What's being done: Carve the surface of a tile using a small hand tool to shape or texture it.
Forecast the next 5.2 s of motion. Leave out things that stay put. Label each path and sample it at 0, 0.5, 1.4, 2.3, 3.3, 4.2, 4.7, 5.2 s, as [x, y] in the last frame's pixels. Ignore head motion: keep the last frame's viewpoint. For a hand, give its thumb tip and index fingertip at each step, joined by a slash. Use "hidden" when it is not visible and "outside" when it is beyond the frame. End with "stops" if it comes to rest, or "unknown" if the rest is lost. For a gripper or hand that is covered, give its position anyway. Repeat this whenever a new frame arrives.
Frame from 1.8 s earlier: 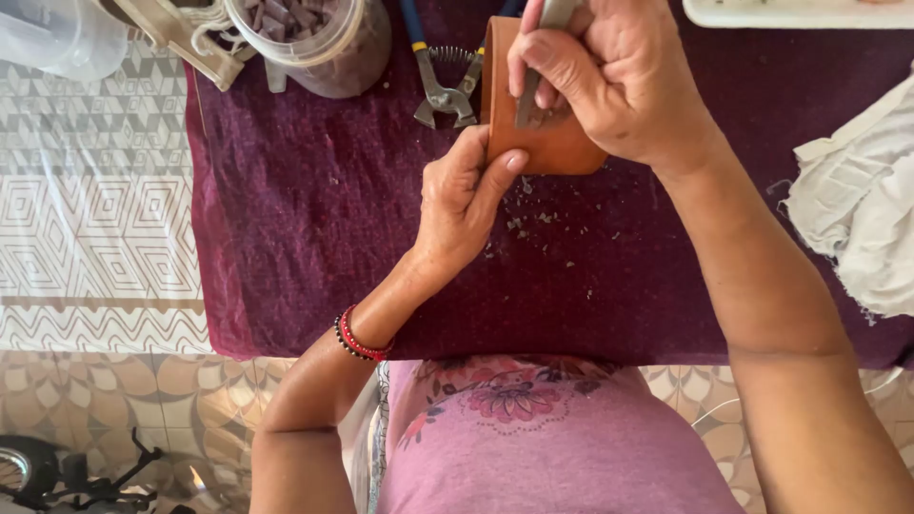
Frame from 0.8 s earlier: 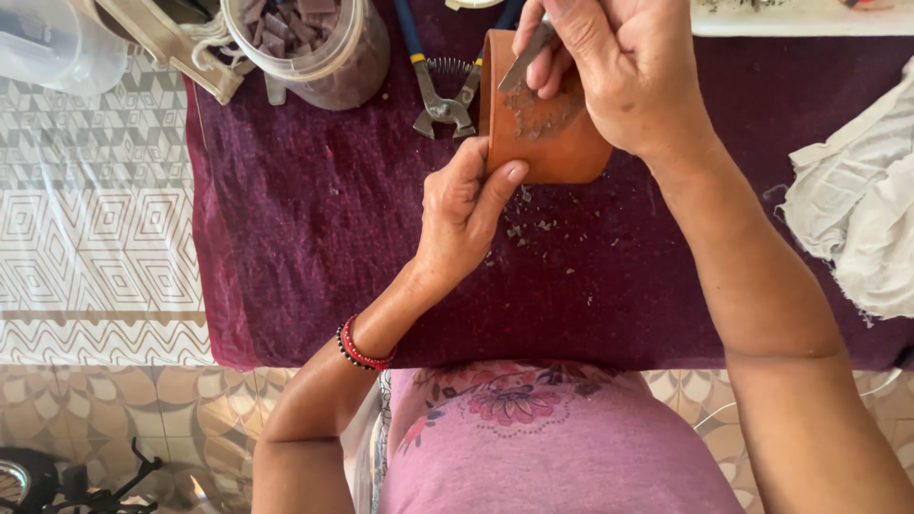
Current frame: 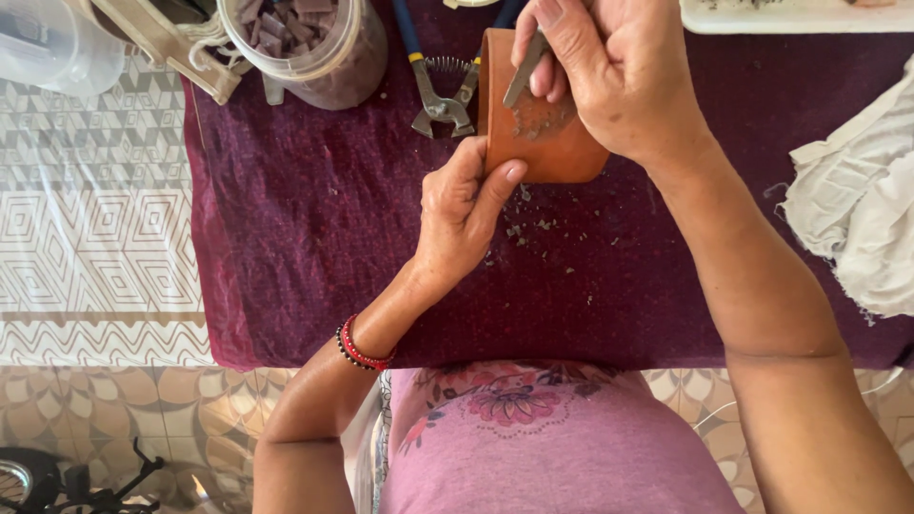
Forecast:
flat metal hand tool: [538, 46] [547, 51] [559, 57] [566, 55] [564, 54] [550, 48] [549, 51] [545, 61]
right hand: outside/[528, 46] outside/[534, 21] outside/[547, 66] outside/[556, 30] [565, 3]/outside outside/[530, 58] outside/[529, 53] [535, 17]/[534, 35]

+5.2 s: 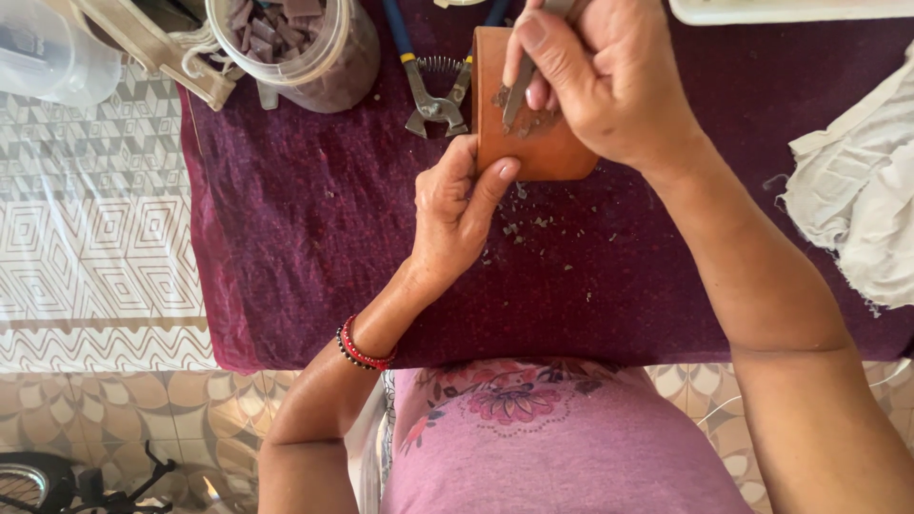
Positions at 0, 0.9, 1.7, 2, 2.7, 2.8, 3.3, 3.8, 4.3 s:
right hand: [519, 15]/[519, 33] outside/[520, 54] [519, 3]/[522, 63] outside/[521, 61] [521, 7]/[518, 64] [513, 20]/[521, 43] [518, 28]/[520, 38] [517, 42]/[533, 40] [528, 43]/[540, 38]

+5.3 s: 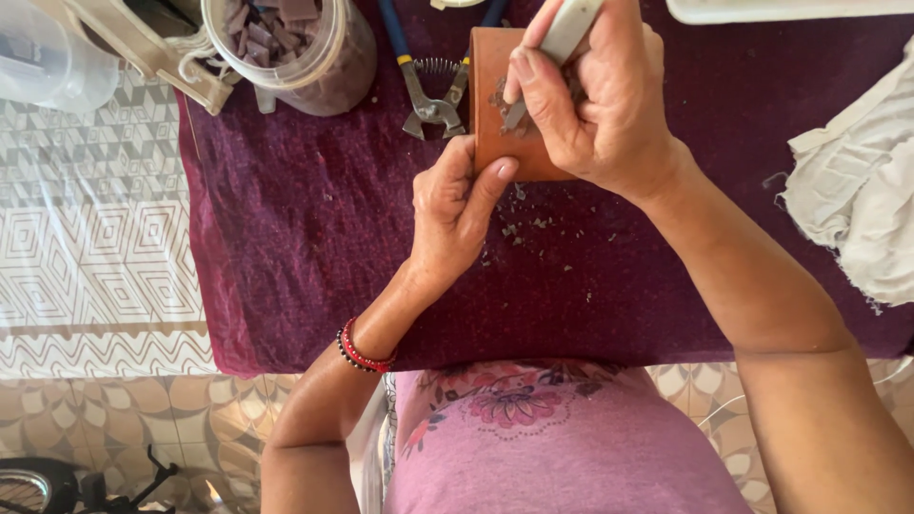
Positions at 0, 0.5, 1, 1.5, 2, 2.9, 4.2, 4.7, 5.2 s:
right hand: [524, 45]/[536, 39] [528, 35]/[541, 34] [531, 27]/[544, 29] [526, 29]/[541, 28] [524, 27]/[538, 28] [515, 38]/[528, 42] [521, 31]/[524, 44] outside/[536, 76] outside/[525, 72]

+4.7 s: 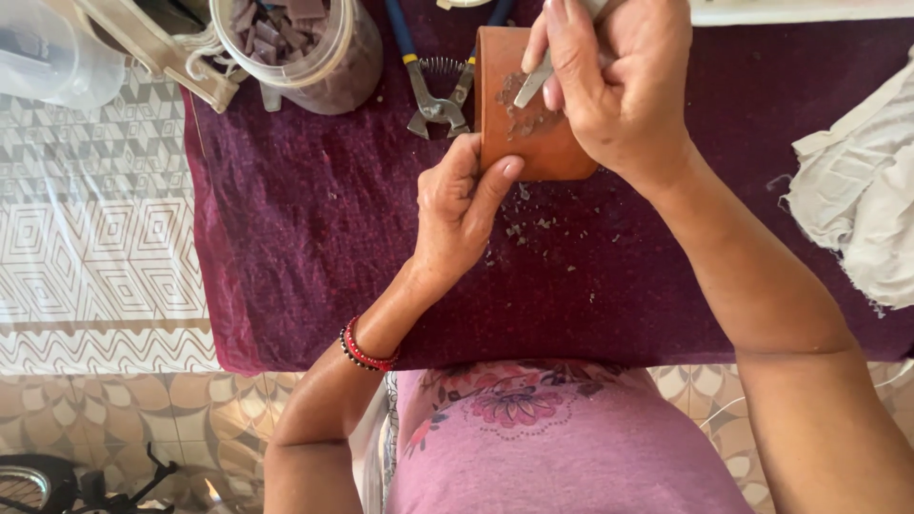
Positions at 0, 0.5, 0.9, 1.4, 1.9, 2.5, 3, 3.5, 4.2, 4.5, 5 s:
right hand: outside/[542, 75] outside/[531, 71] outside/[526, 29] outside/[538, 43] [529, 5]/[525, 24] [531, 0]/[524, 45] outside/[538, 47] [533, 4]/[533, 15] [541, 19]/[550, 20] [529, 28]/[539, 28] [526, 29]/[527, 38]

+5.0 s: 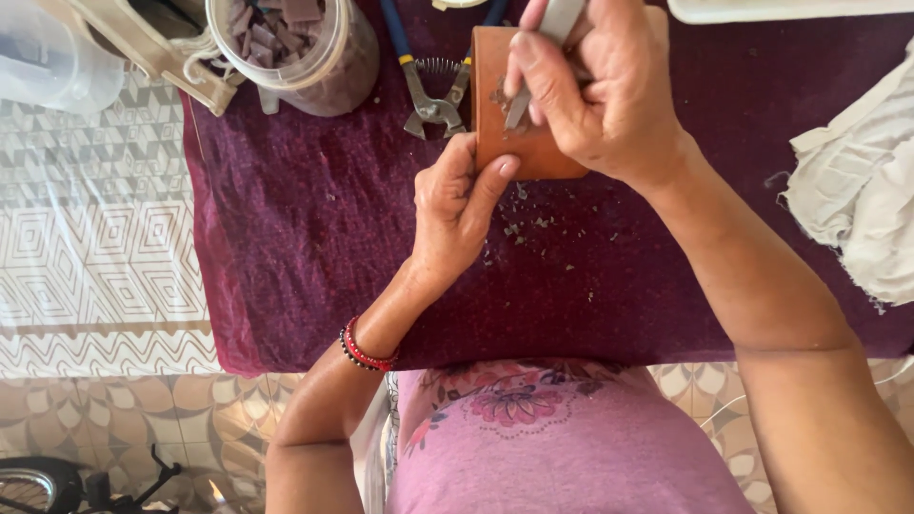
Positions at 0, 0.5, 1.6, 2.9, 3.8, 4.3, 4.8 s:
flat metal hand tool: [538, 63] [537, 62] [571, 23] [560, 28] stops
left hand: [507, 162]/[497, 158] [506, 162]/[499, 153] [529, 89]/[495, 144] [524, 79]/[510, 120] [508, 122]/[528, 87] [489, 148]/[447, 76] [538, 169]/[510, 111]
right hand: [518, 29]/[519, 38] [512, 34]/[523, 31] outside/[558, 18] outside/[544, 32] outside/[545, 33] stops

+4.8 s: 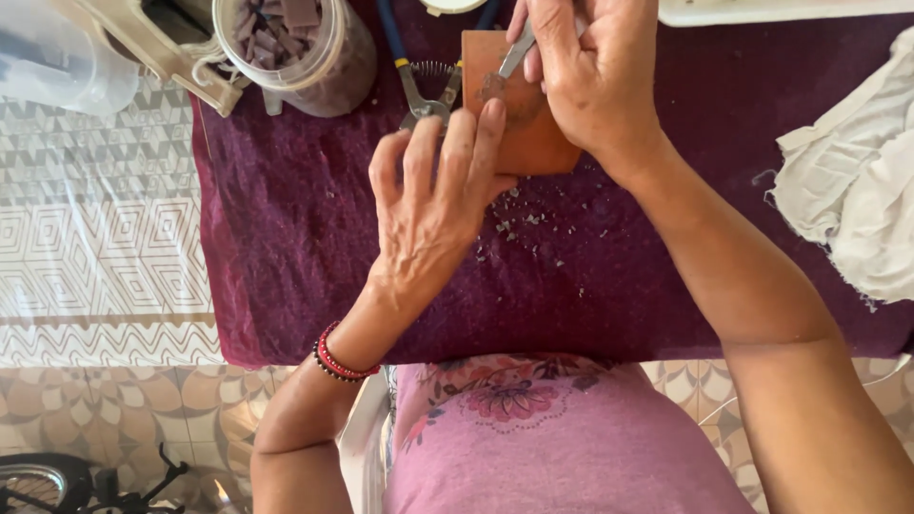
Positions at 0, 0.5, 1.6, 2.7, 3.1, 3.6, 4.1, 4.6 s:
flat metal hand tool: [533, 34] [534, 30] [535, 38] [532, 34] [544, 23] [545, 15] [552, 2] [554, 1]
left hand: [520, 166]/[490, 109] [488, 170]/[495, 159] [491, 111]/[509, 132] [474, 122]/[472, 124] [427, 112]/[440, 117] [414, 158]/[449, 115] [514, 185]/[520, 64] [551, 174]/[531, 115]
right hand: outside/[519, 36] outside/[520, 35] outside/[521, 42] outside/[525, 36] outside/[528, 26] outside/[536, 17] outside outside

